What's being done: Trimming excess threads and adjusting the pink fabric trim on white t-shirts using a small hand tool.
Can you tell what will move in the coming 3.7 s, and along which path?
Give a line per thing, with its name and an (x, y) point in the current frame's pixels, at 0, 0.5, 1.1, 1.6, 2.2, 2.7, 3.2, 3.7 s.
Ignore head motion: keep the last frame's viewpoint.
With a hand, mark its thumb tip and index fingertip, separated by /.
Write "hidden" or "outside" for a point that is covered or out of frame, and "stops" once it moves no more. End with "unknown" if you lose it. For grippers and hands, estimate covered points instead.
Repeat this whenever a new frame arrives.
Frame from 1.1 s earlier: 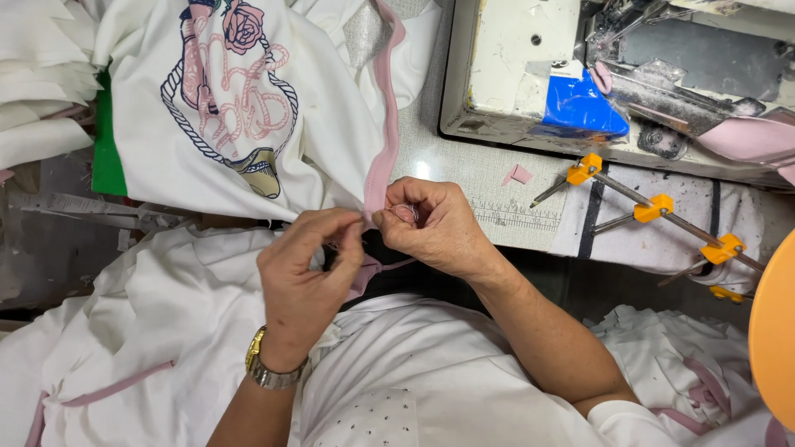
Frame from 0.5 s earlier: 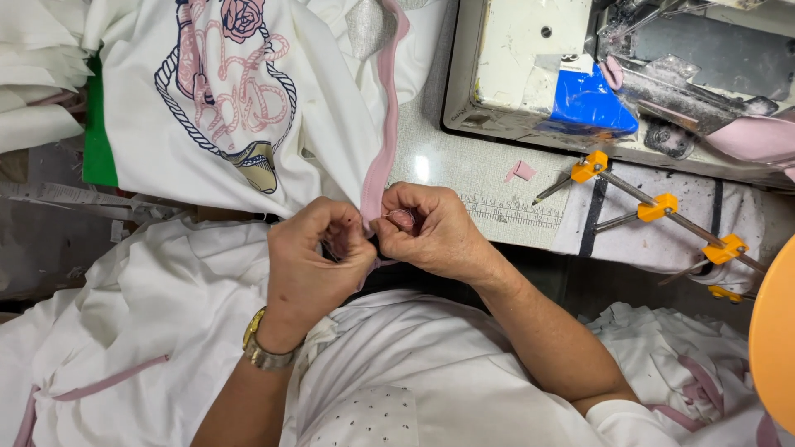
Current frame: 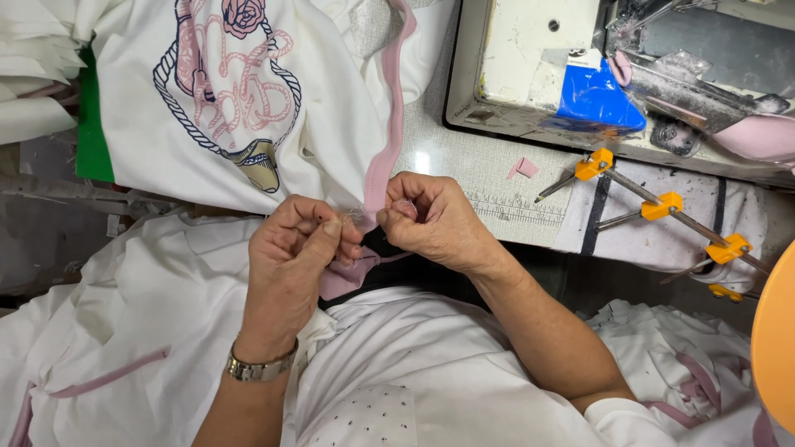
white printed t-shirt with pink trim: (261, 106) (260, 107) (256, 101) (248, 87) (251, 109) (306, 77) (309, 48) hidden
left hand: (335, 223)/(334, 222) (324, 220)/(334, 234) (344, 218)/(350, 219) (292, 197)/(302, 203) (355, 234)/(347, 215) (365, 184)/(375, 156) (293, 107)/(309, 67) unknown
right hand: (383, 218)/(381, 213) (377, 220)/(376, 217) (373, 220)/(372, 218) (374, 204)/(394, 214) (367, 205)/(386, 218) (492, 189)/(469, 207) (557, 273)/(567, 274) (562, 283)/(562, 300)

